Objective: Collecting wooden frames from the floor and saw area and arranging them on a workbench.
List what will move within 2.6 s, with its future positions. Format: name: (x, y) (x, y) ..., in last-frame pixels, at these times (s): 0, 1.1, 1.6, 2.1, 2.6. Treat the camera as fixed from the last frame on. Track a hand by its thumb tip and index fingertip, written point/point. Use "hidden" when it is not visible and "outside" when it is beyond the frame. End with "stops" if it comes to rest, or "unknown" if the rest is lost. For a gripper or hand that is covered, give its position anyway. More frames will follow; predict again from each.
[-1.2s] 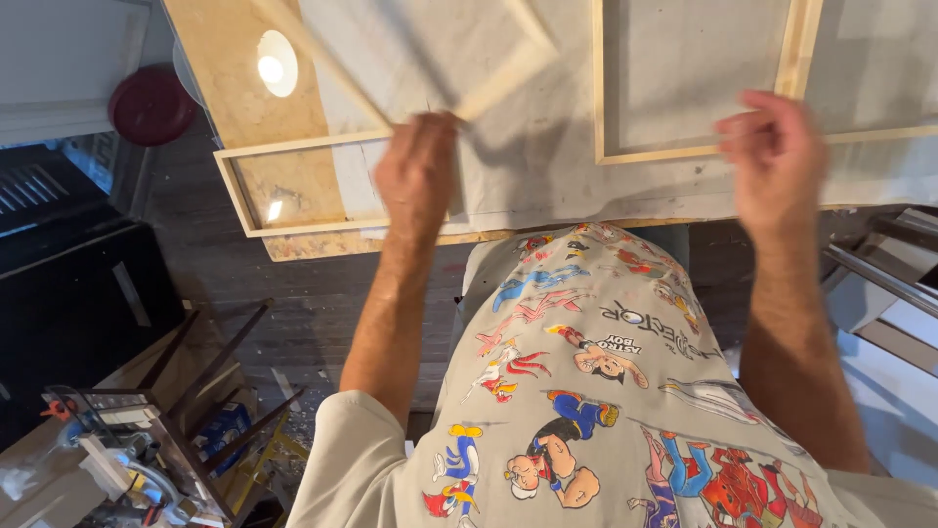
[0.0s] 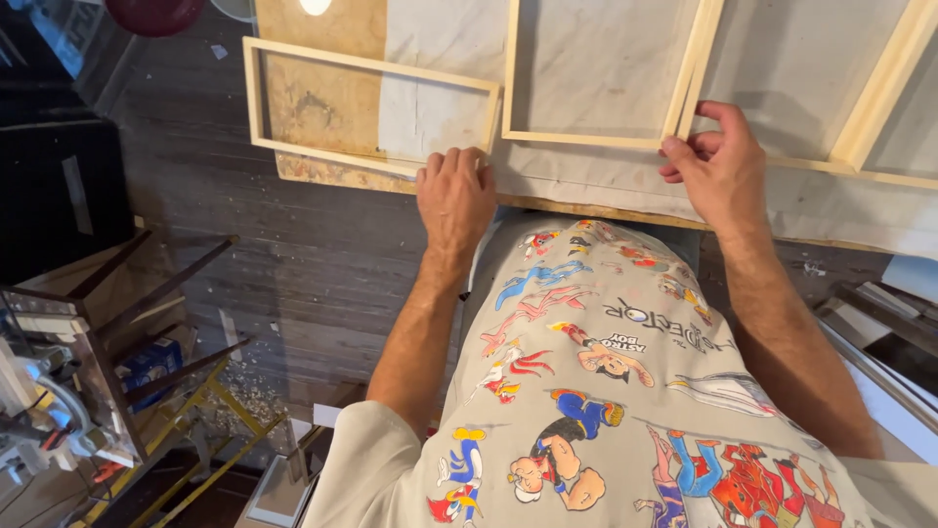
narrow rectangular wooden frame: (374, 109) (468, 51) (463, 48) (470, 52) (470, 52)
left hand: (482, 168)/(479, 160) (426, 141)/(429, 140) (423, 142)/(432, 142) (437, 150)/(434, 125) (452, 156)/(465, 141)
right hand: (667, 139)/(692, 113) (676, 144)/(690, 132) (681, 144)/(691, 138) (720, 137)/(728, 130) (694, 153)/(703, 140)

